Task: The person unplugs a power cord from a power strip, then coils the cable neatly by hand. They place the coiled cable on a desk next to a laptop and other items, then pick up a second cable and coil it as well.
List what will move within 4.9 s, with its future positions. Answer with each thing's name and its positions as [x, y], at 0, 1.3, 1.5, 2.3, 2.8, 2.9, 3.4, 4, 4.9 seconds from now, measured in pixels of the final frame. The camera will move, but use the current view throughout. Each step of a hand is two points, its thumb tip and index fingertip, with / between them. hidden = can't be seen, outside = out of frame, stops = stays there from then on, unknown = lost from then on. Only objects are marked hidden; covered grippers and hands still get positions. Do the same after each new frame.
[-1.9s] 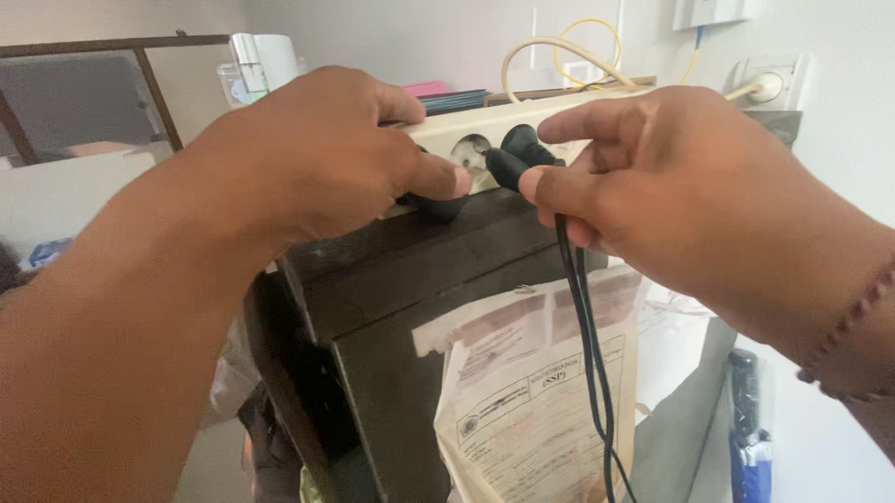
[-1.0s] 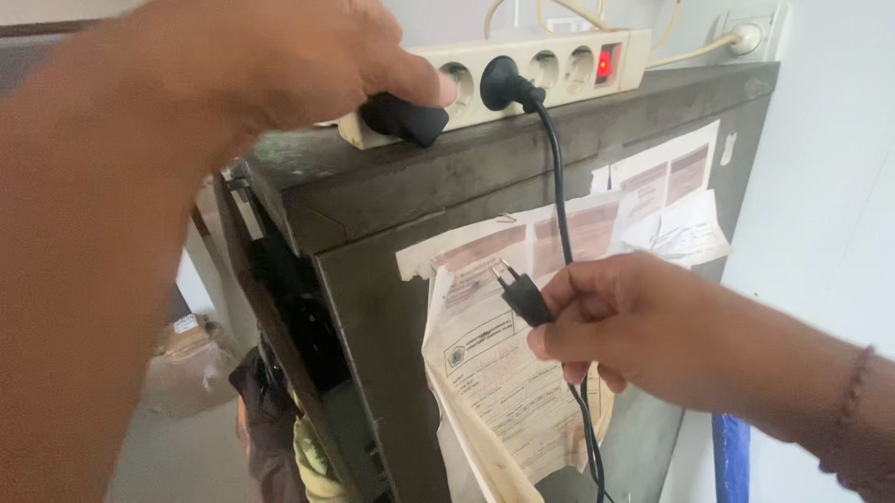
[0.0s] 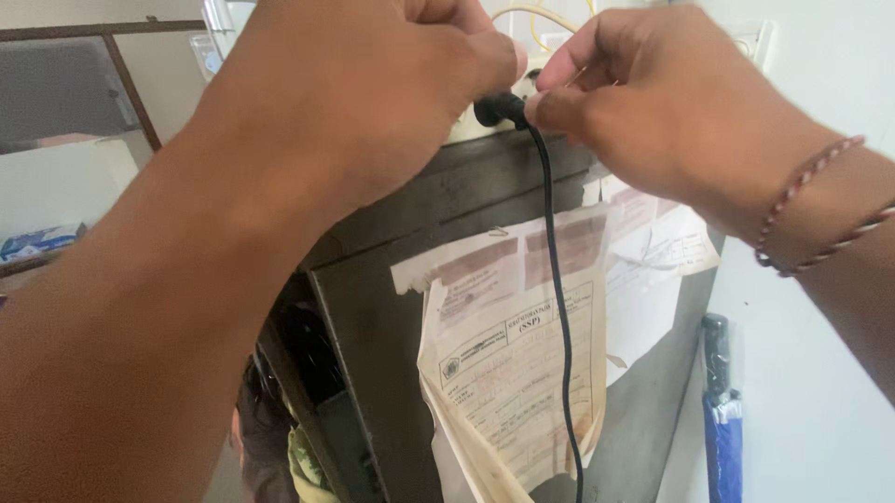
black laptop charger with cable and round plug: [499, 109] [503, 135] [501, 139] [682, 246] [820, 487] outside outside hidden hidden
left hand: [505, 64]/[472, 79] [484, 198]/[460, 158] [486, 203]/[459, 174] [662, 151]/[639, 149] [738, 502]/[735, 501] outside outside unknown
right hand: [540, 109]/[558, 101] [515, 150]/[525, 133] [525, 155]/[523, 142] [697, 293]/[688, 280] outside outside outside unknown

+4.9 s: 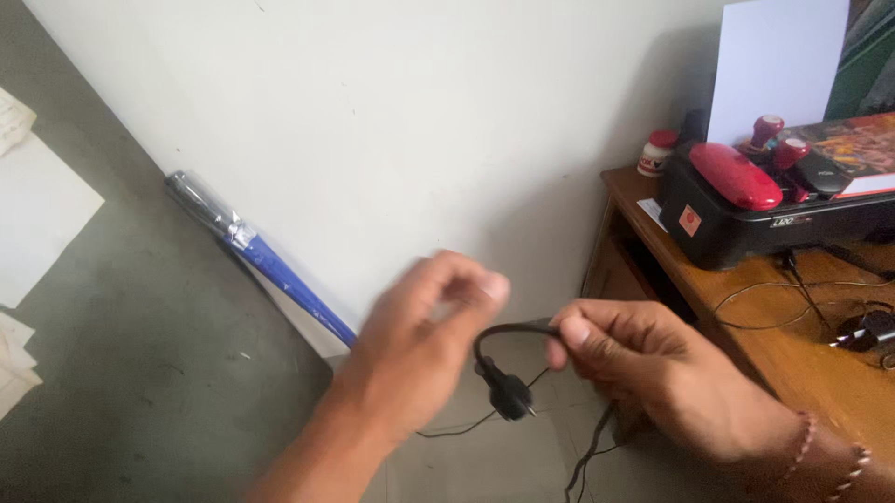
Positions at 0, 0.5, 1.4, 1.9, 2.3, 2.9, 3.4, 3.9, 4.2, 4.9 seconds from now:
black laptop charger with cable and round plug: [510, 330] [460, 248] [465, 349] [523, 459] [466, 446] [409, 278] [472, 402] [564, 486] [570, 450] [493, 285]
left hand: [509, 265]/[501, 291] [387, 226]/[376, 288] [481, 294]/[500, 330] [577, 398]/[541, 470] [462, 402]/[444, 463] [276, 178]/[285, 250] [510, 319]/[519, 370] [591, 411]/[548, 473] [550, 343]/[518, 414] [390, 78]/[378, 167]
right hand: [572, 325]/[570, 363] [614, 323]/[640, 353] [530, 438]/[561, 485] [533, 461]/[553, 476] [602, 411]/[604, 432] [675, 407]/[656, 420] [535, 487]/outside [607, 420]/[622, 407] [616, 412]/[608, 419] [585, 488]/outside

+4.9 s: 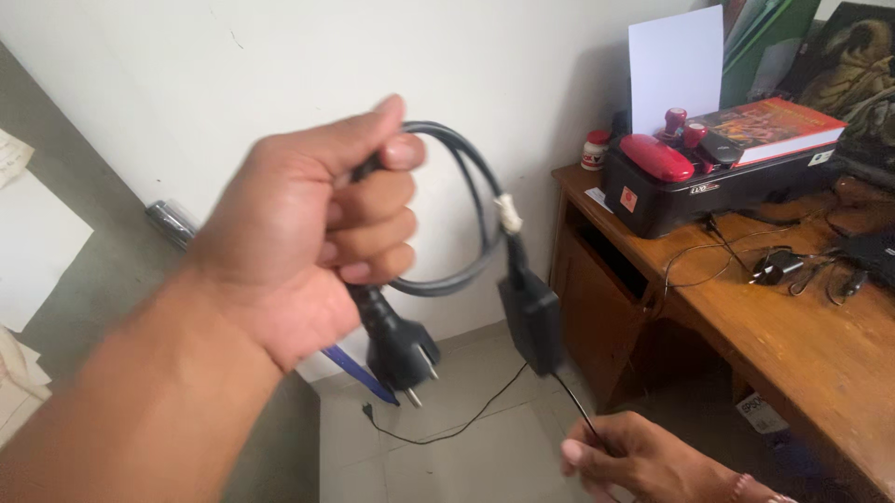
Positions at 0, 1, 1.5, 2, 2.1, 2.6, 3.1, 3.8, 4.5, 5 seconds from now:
black laptop charger with cable and round plug: [468, 265] [472, 372] [534, 359] [503, 360] [494, 350] [536, 336] [637, 343] [649, 253] [679, 207] [747, 210]
left hand: [385, 96]/[380, 159] [475, 259]/[489, 284] [529, 256]/[543, 319] [462, 245]/[455, 300] [447, 227]/[443, 287] [509, 191]/[529, 237] [652, 213]/[662, 262] [663, 136]/[638, 169] [678, 67]/[674, 86] [773, 141]/[807, 175]
right hand: [568, 445]/[586, 482] [485, 365]/[493, 358] [566, 277]/[570, 278] [676, 270]/[669, 302] [692, 273]/[688, 309] [629, 355]/[630, 357] [658, 333]/[671, 311] [777, 220]/[773, 245] [795, 292]/[784, 308] [806, 250]/[809, 250]

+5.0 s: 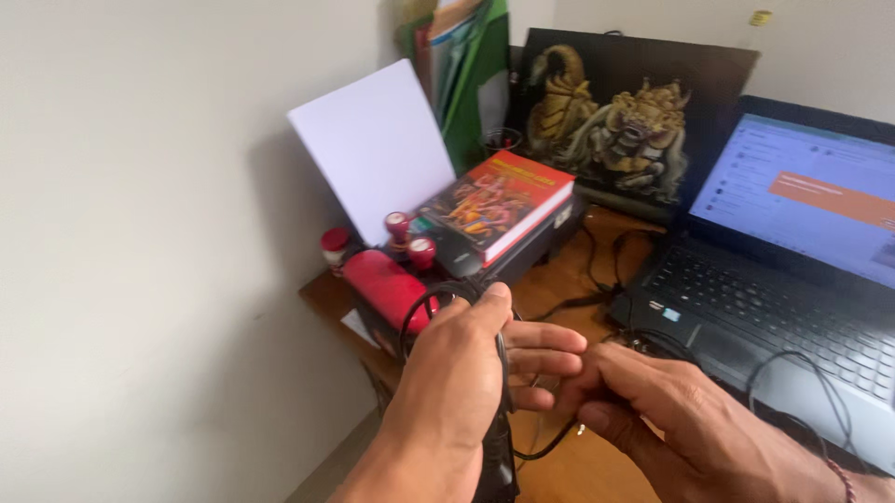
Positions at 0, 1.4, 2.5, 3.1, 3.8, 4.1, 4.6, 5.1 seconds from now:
black laptop charger with cable and round plug: [501, 384] [617, 277] [579, 332] [581, 328] [578, 329] [577, 335] [585, 320] [615, 242]
left hand: [496, 284]/[549, 322] [607, 211]/[595, 240] [621, 228]/[607, 254] [626, 226]/[600, 251] [617, 231]/[592, 254] [619, 234]/[599, 257] [618, 227]/[595, 251] [599, 195]/[587, 224]
right hand: [582, 418]/[585, 410] [622, 269]/[628, 278] [636, 250]/[641, 244] [642, 264]/[649, 252] [639, 246]/[641, 242] [640, 246]/[643, 241] [593, 229]/[594, 223] [626, 218]/[592, 229]

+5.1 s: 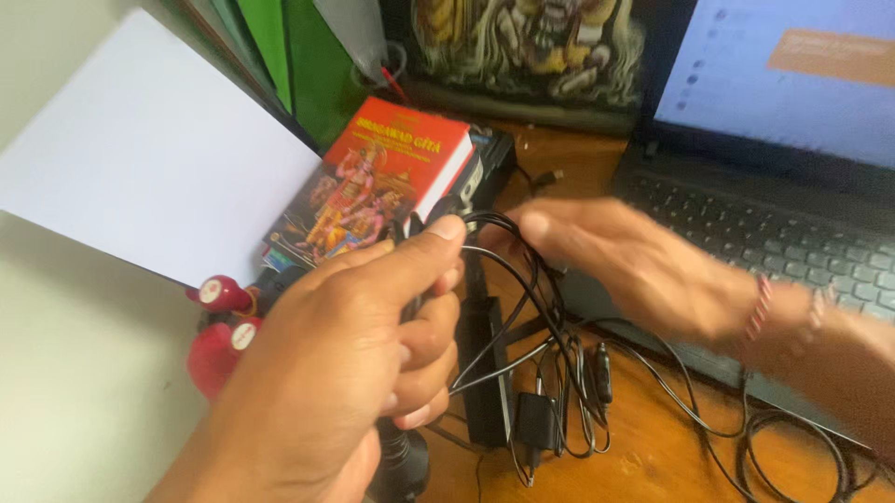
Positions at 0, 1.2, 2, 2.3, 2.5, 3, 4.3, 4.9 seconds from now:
black laptop charger with cable and round plug: [487, 321] outside hidden hidden hidden hidden hidden hidden
right hand: [532, 223]/[504, 217] outside outside outside unknown

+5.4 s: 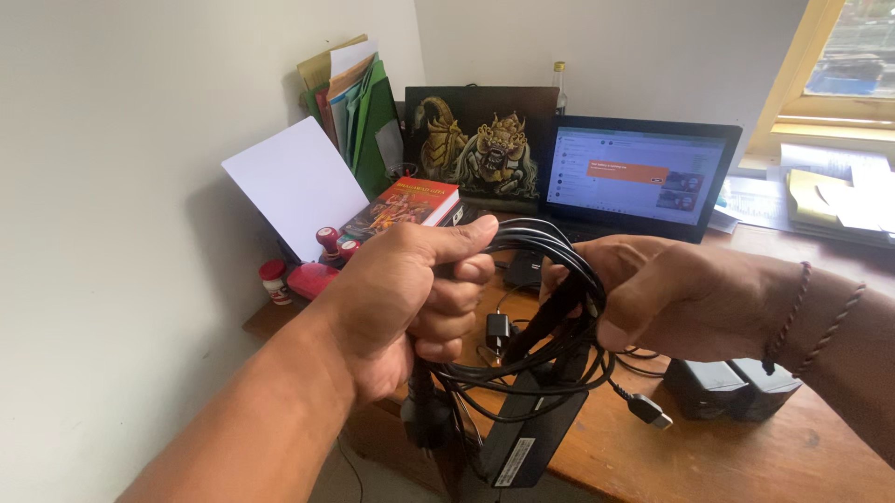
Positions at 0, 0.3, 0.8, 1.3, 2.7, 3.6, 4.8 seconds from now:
black laptop charger with cable and round plug: [524, 335] [521, 333] [520, 330] [528, 330] [539, 332] [551, 322] [503, 324]
left hand: [488, 213]/[448, 269] [494, 212]/[461, 266] [490, 207]/[460, 264] [490, 205]/[461, 263] [478, 254]/[508, 331] [585, 286]/[568, 267] [508, 235]/[503, 259]
right hand: [597, 333]/[557, 302] [569, 336]/[562, 295] [539, 336]/[551, 319] [588, 291]/[554, 285] [563, 225]/[560, 277] [555, 253]/[553, 278] [488, 300]/[479, 312]

